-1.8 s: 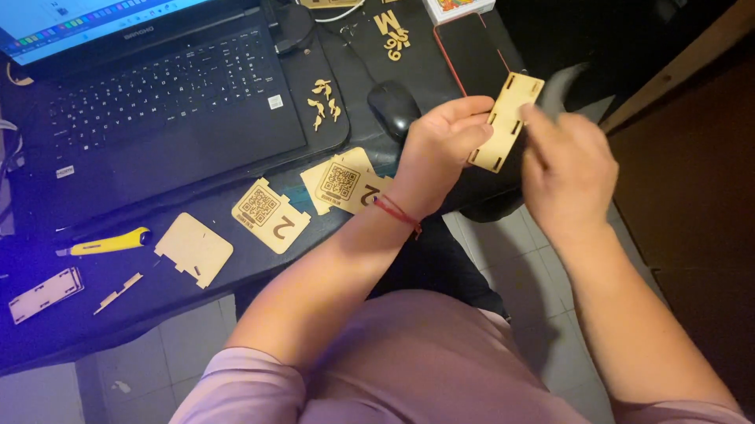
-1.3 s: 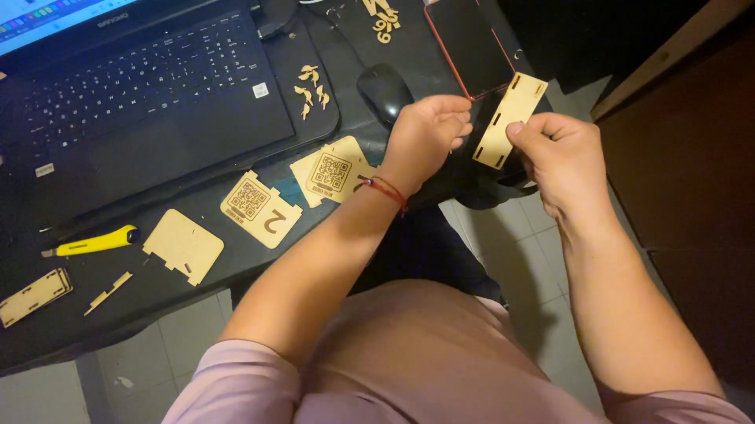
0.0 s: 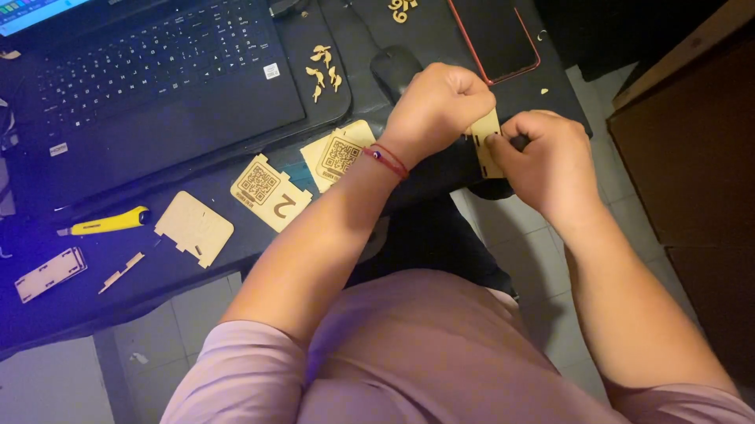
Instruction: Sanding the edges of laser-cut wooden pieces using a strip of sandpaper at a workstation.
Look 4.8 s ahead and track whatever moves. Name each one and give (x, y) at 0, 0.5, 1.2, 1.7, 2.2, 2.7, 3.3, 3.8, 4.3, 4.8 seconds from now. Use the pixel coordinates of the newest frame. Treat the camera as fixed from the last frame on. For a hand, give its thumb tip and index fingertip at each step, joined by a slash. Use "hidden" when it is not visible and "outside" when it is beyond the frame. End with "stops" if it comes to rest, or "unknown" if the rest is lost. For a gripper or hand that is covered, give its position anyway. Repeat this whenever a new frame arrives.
slotted rectangular wooden piece: (487, 141) (483, 135) (494, 129) (497, 131) (531, 120) (493, 146) (475, 174) (490, 201) (490, 212) (505, 216)
grey sandpaper strip: (491, 191) (493, 189) (506, 188) (510, 196) (526, 191) (534, 200) (517, 168) (526, 149) (592, 185) (632, 153)
left hand: (478, 105)/(456, 112) (476, 88)/(468, 104) (484, 102)/(496, 99) (493, 117)/(498, 111) (466, 111)/(463, 116) (472, 146)/(477, 142) (476, 187)/(469, 183) (482, 213)/(456, 223) (476, 226)/(495, 225) (481, 224)/(486, 220)
right hand: (497, 138)/(507, 155) (491, 137)/(497, 153) (498, 130)/(507, 147) (505, 133)/(515, 148) (536, 120)/(545, 141) (536, 139)/(513, 143) (508, 203)/(525, 132) (521, 194)/(527, 130) (525, 203)/(511, 199) (608, 194)/(636, 169)

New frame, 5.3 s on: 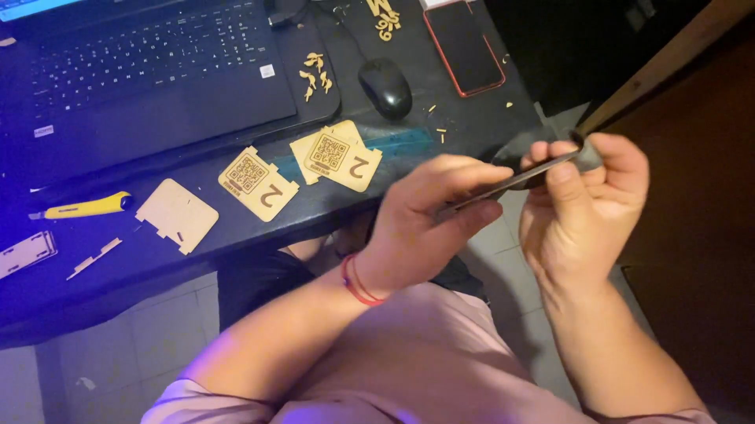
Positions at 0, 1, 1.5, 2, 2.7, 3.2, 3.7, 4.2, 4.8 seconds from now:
slotted rectangular wooden piece: (513, 180) (518, 200) (521, 209) (530, 179) (565, 168) (560, 170) (555, 168) (582, 198) (557, 201)
grey sandpaper strip: (578, 151) (651, 125) (608, 169) (612, 133) (589, 175) (723, 136) (658, 83) (649, 178) (647, 149)
left hand: (498, 206)/(504, 174) (506, 197)/(515, 186) (505, 191)/(499, 198) (525, 190)/(501, 198) (516, 177)/(519, 187) (498, 185)/(510, 199) (492, 185)/(505, 200) (566, 223)/(561, 207) (553, 212)/(552, 215)
right hand: (554, 172)/(598, 149) (546, 209)/(521, 195) (574, 195)/(528, 181) (603, 151)/(594, 131) (600, 167)/(594, 143) (608, 169)/(596, 157) (618, 158)/(600, 145) (632, 178)/(646, 165) (616, 179)/(609, 164)

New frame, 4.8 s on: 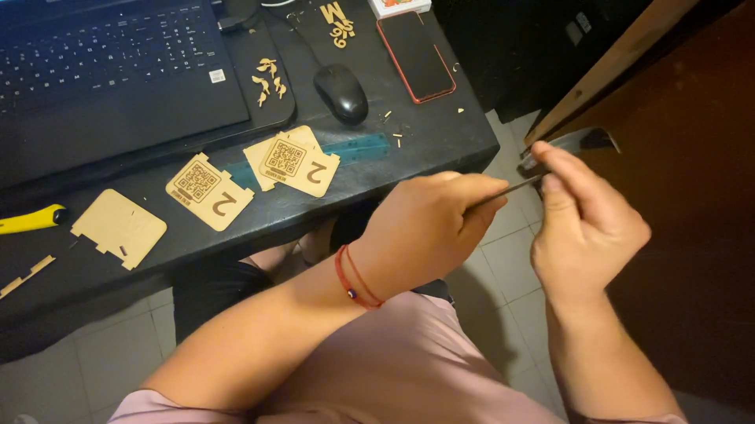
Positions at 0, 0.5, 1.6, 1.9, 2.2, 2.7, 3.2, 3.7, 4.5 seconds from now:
slotted rectangular wooden piece: (501, 193) (492, 193) (467, 203) (460, 206) (431, 196) (433, 188) (453, 182) (403, 172) (393, 174)
grey sandpaper strip: (578, 141) (580, 150) (505, 125) (491, 130) (491, 163) (444, 217) (469, 189) (465, 156) (439, 159)
left hand: (498, 203)/(497, 206) (495, 196)/(490, 196) (465, 226)/(437, 233) (470, 217)/(469, 210) (435, 203)/(426, 219) (426, 197)/(431, 191) (427, 197)/(436, 179) (426, 184)/(405, 119) (347, 154)/(375, 125)
right hand: (553, 170)/(546, 156) (518, 193)/(503, 183) (499, 220)/(470, 221) (494, 192)/(485, 177) (480, 207)/(473, 193) (465, 205)/(460, 182) (478, 182)/(481, 157) (427, 181)/(422, 179) (438, 169)/(428, 142)

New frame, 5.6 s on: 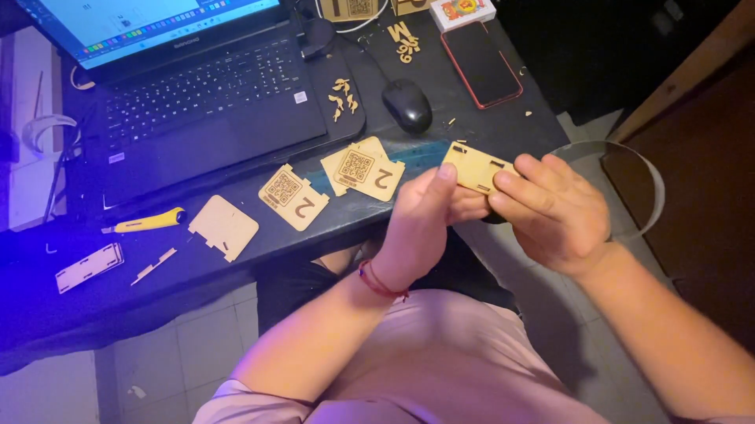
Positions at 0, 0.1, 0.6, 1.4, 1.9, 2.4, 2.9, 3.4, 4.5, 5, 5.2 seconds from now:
slotted rectangular wooden piece: (490, 173) (486, 178) (465, 170) (459, 179) (461, 160) (456, 167) (459, 169) (465, 152) (474, 168) (472, 193) (468, 190)
grey sandpaper strip: (631, 153) (629, 158) (566, 189) (520, 180) (531, 189) (542, 167) (541, 178) (503, 208) (555, 101) (556, 174) (548, 176)
left hand: (449, 165)/(474, 186) (444, 163)/(467, 186) (439, 159)/(457, 137) (421, 158)/(457, 147) (438, 160)/(472, 143) (434, 176)/(447, 162) (440, 178)/(452, 161) (419, 152)/(452, 121) (432, 165)/(461, 133) (392, 169)/(481, 140) (392, 166)/(465, 136)
right hand: (512, 204)/(494, 201) (506, 212)/(500, 213) (493, 210)/(485, 215) (507, 215)/(487, 202) (485, 209)/(475, 200) (487, 175)/(472, 172) (478, 181)/(472, 173) (482, 184)/(494, 186) (534, 192)/(525, 181) (486, 237)/(478, 197) (469, 256)/(463, 198)

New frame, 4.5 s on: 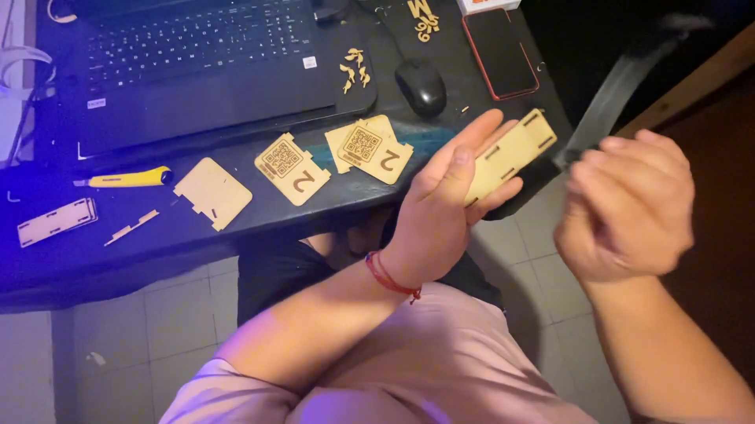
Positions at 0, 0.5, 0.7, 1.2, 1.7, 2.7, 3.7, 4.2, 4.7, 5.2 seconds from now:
slotted rectangular wooden piece: (508, 157) (502, 182) (497, 178) (540, 143) (490, 131) (441, 207) (511, 163) (519, 152) (526, 142) (531, 133)
grey sandpaper strip: (613, 94) (587, 173) (588, 173) (534, 211) (510, 209) (560, 226) (574, 199) (560, 211) (547, 221) (536, 231)
left hand: (468, 148)/(496, 119) (422, 147)/(517, 128) (423, 144)/(500, 123) (463, 155)/(490, 135) (460, 171)/(465, 169) (437, 213)/(440, 207) (489, 164)/(493, 120) (420, 198)/(416, 178) (267, 203)/(265, 192) (393, 165)/(348, 139)
right hand: (574, 188)/(563, 176) (504, 230)/(502, 189) (491, 248)/(492, 187) (463, 227)/(462, 208) (456, 200)/(480, 199) (528, 183)/(527, 185) (535, 193)/(542, 201) unknown

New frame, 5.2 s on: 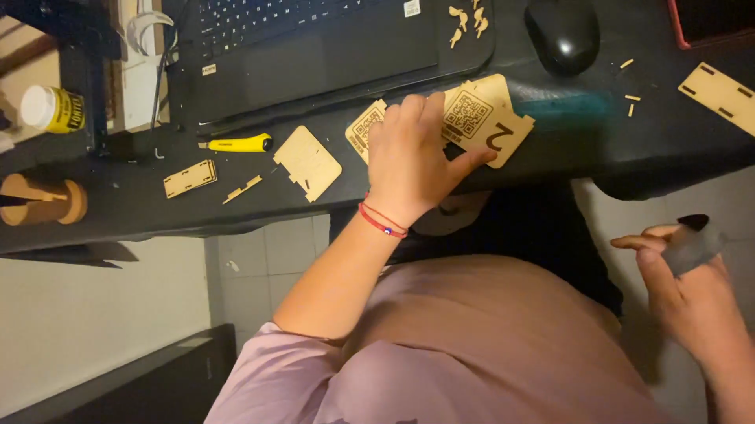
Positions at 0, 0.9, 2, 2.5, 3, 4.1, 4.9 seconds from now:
grey sandpaper strip: (691, 245) (675, 234) hidden hidden hidden (425, 119) (441, 83)
wooden plaque with QR code and number 2: (484, 125) (494, 133) (426, 184) (350, 214) (387, 174) (309, 205) (367, 134)
left hand: (492, 154)/(439, 120) (493, 186)/(499, 96) (328, 253)/(326, 226) (290, 251)/(281, 230) (261, 218)/(263, 198) (262, 217)/(274, 200) (325, 166)/(324, 134)
right hand: (651, 250)/(619, 246) (615, 243)/(591, 221) (463, 189)/(455, 191) unknown

